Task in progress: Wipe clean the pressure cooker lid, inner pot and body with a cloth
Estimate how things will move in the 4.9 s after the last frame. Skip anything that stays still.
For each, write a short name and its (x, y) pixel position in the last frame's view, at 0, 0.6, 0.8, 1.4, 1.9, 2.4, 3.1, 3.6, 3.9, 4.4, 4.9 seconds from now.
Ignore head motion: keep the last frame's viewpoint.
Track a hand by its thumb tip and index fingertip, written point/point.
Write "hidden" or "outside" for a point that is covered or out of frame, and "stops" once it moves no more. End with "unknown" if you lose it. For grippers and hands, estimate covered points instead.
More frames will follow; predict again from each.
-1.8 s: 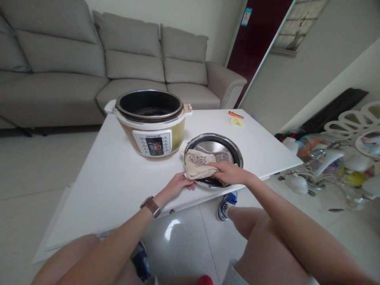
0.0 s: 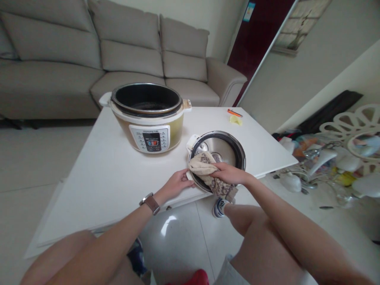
beige patterned cloth: (209, 172) (208, 171) (208, 172) (248, 134) (221, 135) (215, 131) (209, 133) (207, 136) stops
round pressure cooker lid: (216, 162) (215, 161) (215, 160) (213, 158) (214, 160) (211, 159) (208, 155) stops
left hand: (195, 182)/(197, 172) (196, 181)/(197, 174) (197, 182)/(197, 175) (196, 178)/(197, 172) (197, 180)/(198, 172) (195, 179)/(195, 169) (193, 175)/(192, 166) stops
right hand: (209, 174)/(200, 171) (208, 173)/(198, 168) (210, 178)/(200, 174) (262, 133)/(263, 130) (220, 149)/(219, 138) (211, 145)/(209, 133) (209, 151)/(203, 139) (208, 153)/(203, 143) stops

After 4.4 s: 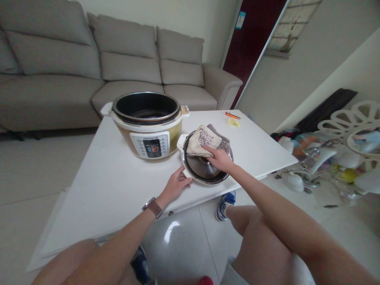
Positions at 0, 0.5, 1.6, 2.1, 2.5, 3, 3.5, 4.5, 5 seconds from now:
beige patterned cloth: (206, 141) (206, 141) (205, 141) (203, 144) (204, 161) (251, 130) (220, 140) (235, 138) (202, 144)
right hand: (208, 157)/(202, 148) (208, 157)/(201, 148) (207, 158)/(201, 149) (206, 159)/(200, 152) (211, 167)/(204, 166) (261, 131)/(257, 129) (222, 154)/(219, 147) (239, 140)/(237, 141) (202, 161)/(199, 146)

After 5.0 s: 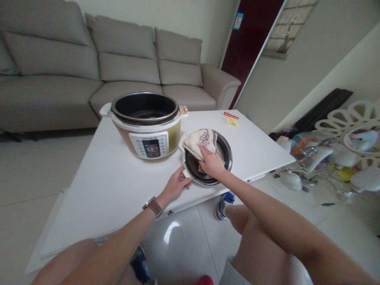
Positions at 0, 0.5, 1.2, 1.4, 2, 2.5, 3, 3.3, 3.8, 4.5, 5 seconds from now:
beige patterned cloth: (200, 143) (203, 151) (209, 135) (200, 140) (213, 147) (217, 138) (200, 156) (197, 160) (194, 157) (198, 158) (226, 142)
right hand: (200, 161)/(197, 146) (207, 152)/(203, 151) (206, 151)/(204, 138) (201, 155)/(196, 144) (223, 139)/(220, 142) (215, 148)/(212, 137) (201, 164)/(197, 163) (199, 175)/(195, 172) (199, 173)/(195, 170) (201, 173)/(194, 163) (235, 140)/(234, 141)

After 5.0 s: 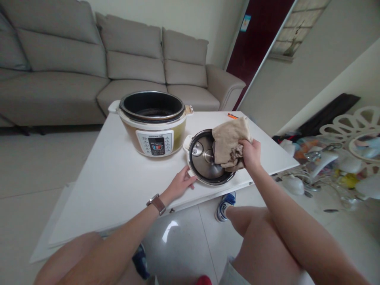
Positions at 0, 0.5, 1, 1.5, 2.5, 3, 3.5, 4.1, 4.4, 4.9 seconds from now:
beige patterned cloth: (230, 142) (221, 137) (211, 144) (208, 149) (201, 161) (242, 131) (219, 153) (237, 141) (221, 134) (200, 152)
right hand: (240, 141)/(239, 142) (227, 152)/(222, 143) (213, 161)/(206, 152) unknown

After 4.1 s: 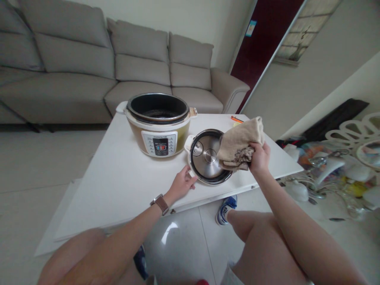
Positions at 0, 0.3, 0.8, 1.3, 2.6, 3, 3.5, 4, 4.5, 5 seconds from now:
beige patterned cloth: (240, 144) (225, 137) (203, 154) (222, 150) (215, 157) (194, 168) (176, 160) (159, 146) (196, 154) (210, 162)
round pressure cooker lid: (211, 157) (212, 157) (210, 155) (207, 156) (206, 167) (206, 167) (210, 165) (208, 165) stops
left hand: (199, 176)/(194, 172) (199, 176)/(195, 172) (198, 175)/(195, 169) (200, 175)/(195, 170) (177, 163)/(176, 158) (166, 156)/(184, 158) (162, 158)/(168, 152) (153, 149)/(155, 139) (202, 166)/(204, 157) (211, 164)/(213, 158)
right hand: (251, 144)/(249, 142) (229, 150)/(223, 143) (207, 167)/(197, 163) (229, 149)/(225, 145) (226, 149)/(216, 151) (209, 157)/(202, 151) (226, 145)/(228, 142) (230, 155)/(228, 158) (229, 151)/(226, 157) (230, 152)/(229, 160)

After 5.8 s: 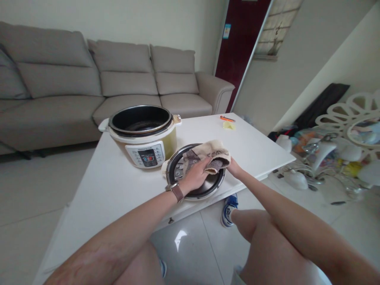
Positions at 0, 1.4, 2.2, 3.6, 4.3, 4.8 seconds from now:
beige patterned cloth: (205, 157) (195, 162) (173, 148) (191, 160) (177, 156) (196, 153)
left hand: (210, 169)/(214, 158) (199, 173)/(203, 168) (177, 151)/(176, 145) (195, 174)/(199, 165) (170, 150)/(172, 146) (200, 163)/(203, 153)

